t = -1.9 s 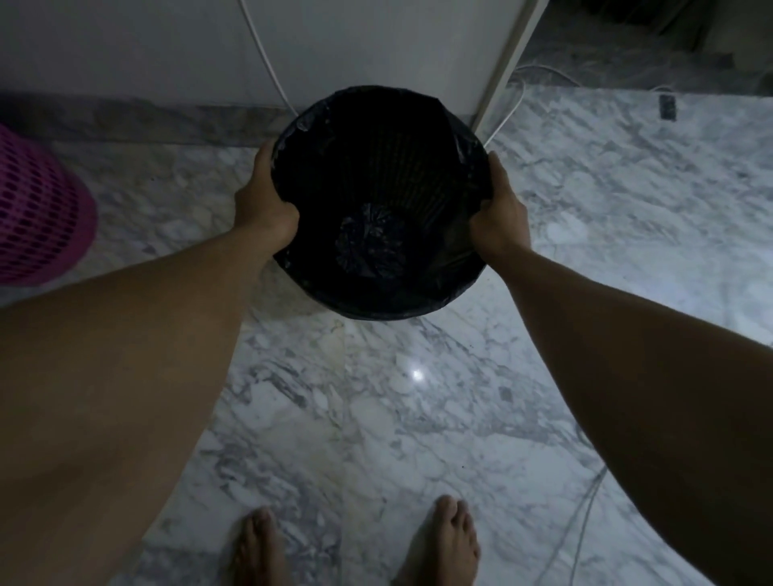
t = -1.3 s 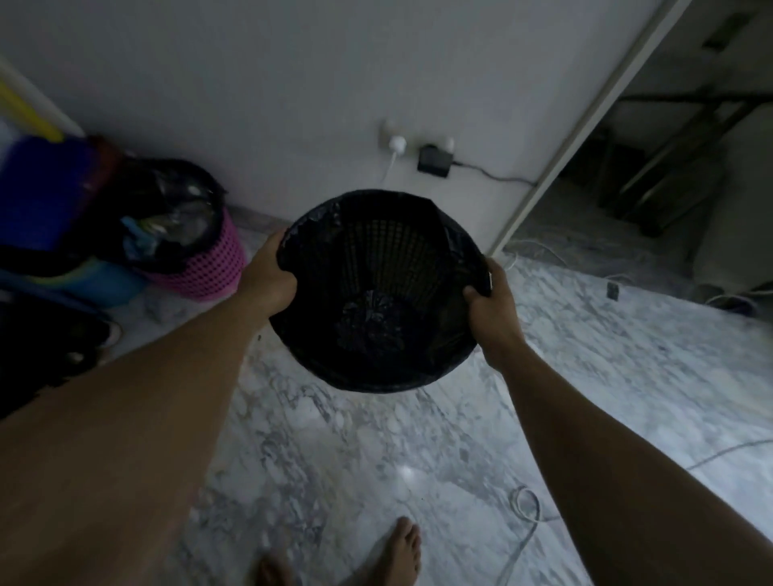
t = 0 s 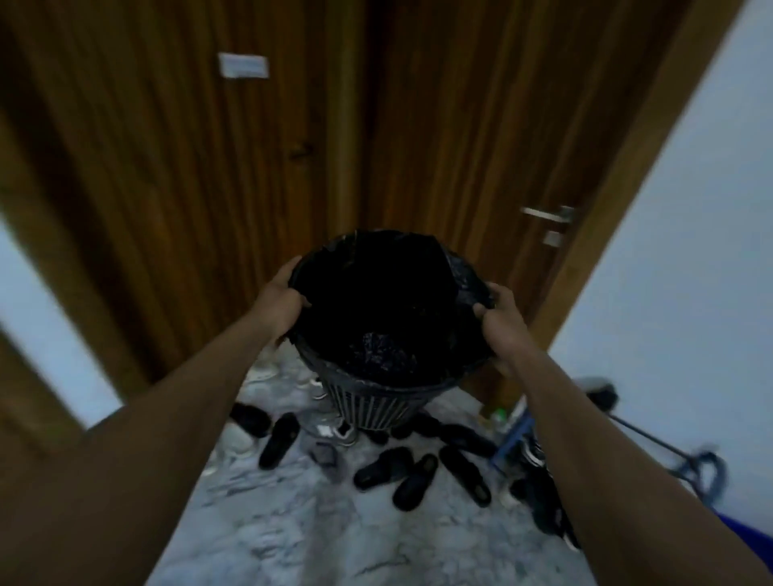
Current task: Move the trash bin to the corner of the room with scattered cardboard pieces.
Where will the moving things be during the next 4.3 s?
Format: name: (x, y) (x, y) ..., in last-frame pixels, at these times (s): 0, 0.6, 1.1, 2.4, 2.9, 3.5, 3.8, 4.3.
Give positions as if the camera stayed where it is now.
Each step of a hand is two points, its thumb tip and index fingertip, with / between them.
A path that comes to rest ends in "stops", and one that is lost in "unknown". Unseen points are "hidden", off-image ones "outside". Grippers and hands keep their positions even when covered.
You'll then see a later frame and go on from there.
black trash bin with liner: (386, 326) outside hidden hidden hidden hidden hidden hidden
left hand: (301, 303)/(302, 257) outside unknown
right hand: (482, 305)/(483, 288) outside outside unknown

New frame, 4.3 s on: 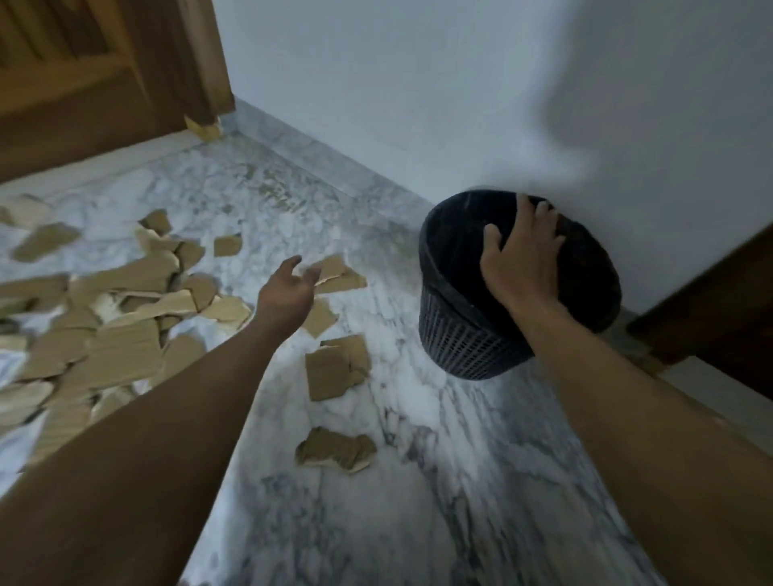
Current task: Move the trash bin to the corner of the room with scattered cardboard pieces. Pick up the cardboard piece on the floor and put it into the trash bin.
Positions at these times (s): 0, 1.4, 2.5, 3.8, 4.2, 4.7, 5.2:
bunch of torn brown cardboard pieces: (127, 344) (163, 343) (123, 373) (303, 291) (547, 195) (538, 314) (538, 314)
left hand: (317, 264)/(301, 256) (157, 358)/(81, 361) (113, 374)/(54, 367) (275, 251)/(238, 202) (481, 155)/(450, 106) (535, 229)/(495, 208) (325, 315)/(303, 302)
right hand: (495, 226)/(525, 196) (211, 303)/(234, 269) (122, 350)/(155, 315) (316, 224)/(370, 159) (523, 123)/(597, 53) (573, 196)/(584, 172) (388, 256)/(391, 218)

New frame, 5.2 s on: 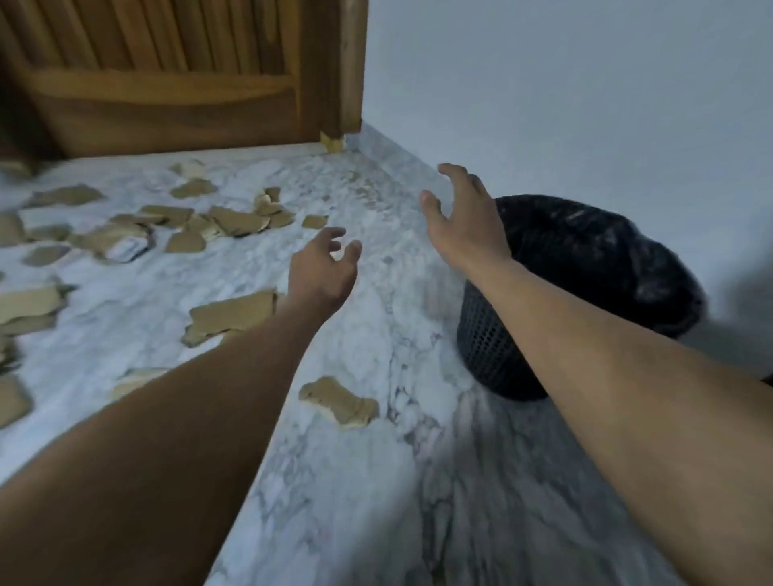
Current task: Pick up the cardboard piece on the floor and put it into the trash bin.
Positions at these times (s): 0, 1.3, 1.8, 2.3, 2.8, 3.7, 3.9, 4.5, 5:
bunch of cardboard pieces with a pale torn edge: (223, 326) (171, 361) (169, 362) (166, 376) (201, 371) (563, 135) (592, 185) (547, 294) (547, 294)
left hand: (358, 239)/(345, 231) (167, 377)/(101, 359) (177, 376)/(108, 353) (118, 374)/(81, 364) (158, 349)/(128, 344) (567, 71)/(525, 53) (602, 130)/(561, 116) (446, 164)/(425, 158) (155, 199)/(146, 192)
right hand: (425, 189)/(440, 165) (194, 328)/(200, 327) (148, 338)/(190, 298) (148, 363)/(187, 312) (193, 353)/(234, 308) (594, 93)/(639, 63) (645, 147)/(687, 115) (541, 155)/(561, 132) (249, 158)/(277, 141)

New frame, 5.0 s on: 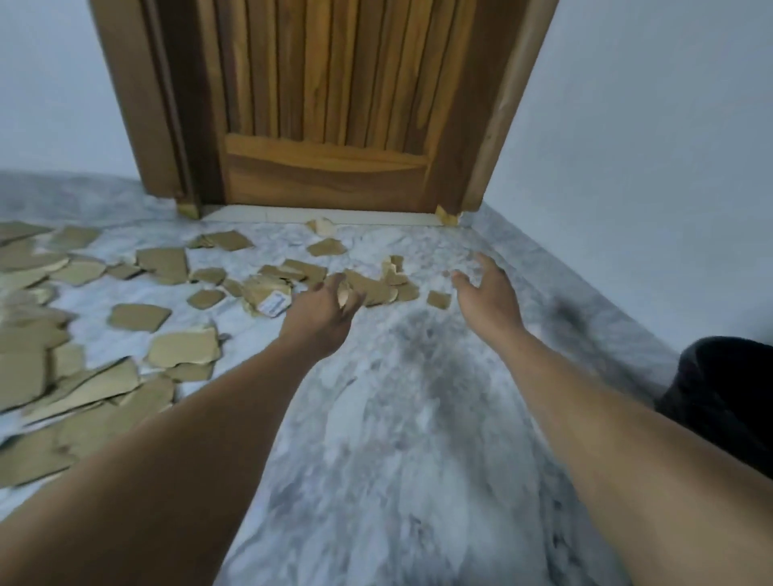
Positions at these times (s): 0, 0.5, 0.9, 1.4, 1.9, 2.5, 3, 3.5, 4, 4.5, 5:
black trash bin with liner: (725, 399) (725, 399) (725, 399) (725, 399) (725, 399) (725, 399) (725, 399) (725, 399) (725, 399) outside (728, 406)
bunch of cardboard scraps with a barcode label: (344, 290) (344, 290) (335, 292) (305, 302) (294, 312) (280, 338) (286, 330) (473, 277) outside outside outside
left hand: (360, 290)/(343, 276) (307, 271)/(284, 259) (306, 282)/(281, 265) (283, 275)/(268, 272) (279, 291)/(252, 288) (260, 310)/(252, 311) (270, 304)/(254, 296) (468, 250)/(454, 242) outside (761, 382)/(761, 347) (623, 338)/(637, 312)
right hand: (457, 264)/(477, 247) (385, 270)/(413, 259) (371, 276)/(395, 270) (313, 291)/(329, 271) (293, 293)/(320, 271) (283, 321)/(291, 298) (288, 319)/(296, 295) (484, 278)/(499, 246) outside outside outside

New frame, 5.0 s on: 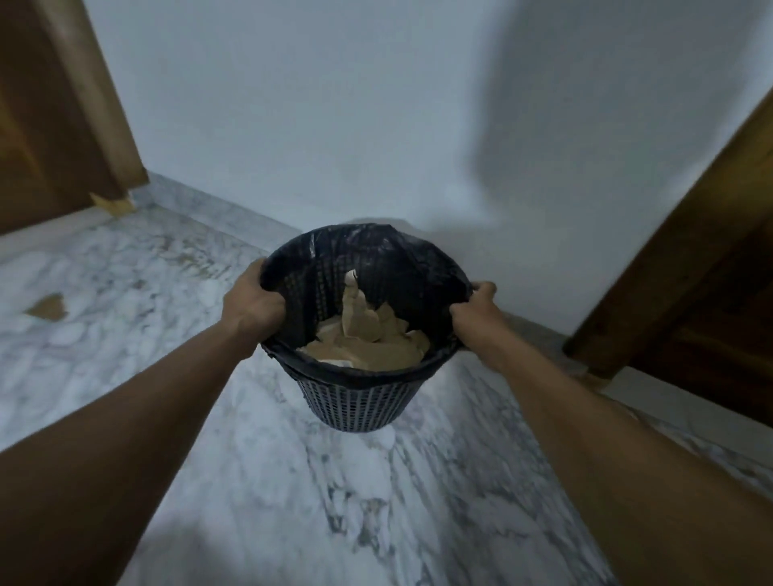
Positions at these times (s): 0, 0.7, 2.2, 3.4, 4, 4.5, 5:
black trash bin with liner: (365, 324) (115, 328) (89, 341) stops
left hand: (271, 309)/(281, 269) outside outside outside outside outside outside
right hand: (461, 314)/(471, 290) (199, 290)/(201, 276) outside outside outside outside outside

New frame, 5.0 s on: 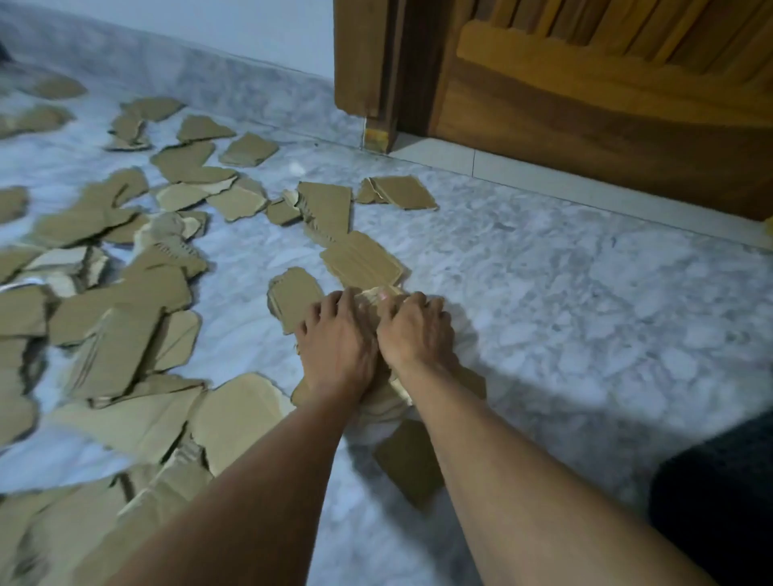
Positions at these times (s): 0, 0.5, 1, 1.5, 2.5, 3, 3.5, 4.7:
bunch of small cardboard scraps: (380, 356) (391, 368) outside outside hidden hidden hidden hidden
bunch of large cardboard pieces: (157, 465) (157, 465) hidden hidden (182, 480) (177, 483) (187, 504) (175, 467)
left hand: (361, 306)/(350, 291) (367, 291)/(372, 292) outside outside outside/(9, 504) (50, 554)/outside (15, 571)/outside (17, 544)/outside
right hand: (388, 291)/(416, 301) (395, 288)/(413, 299) outside unknown

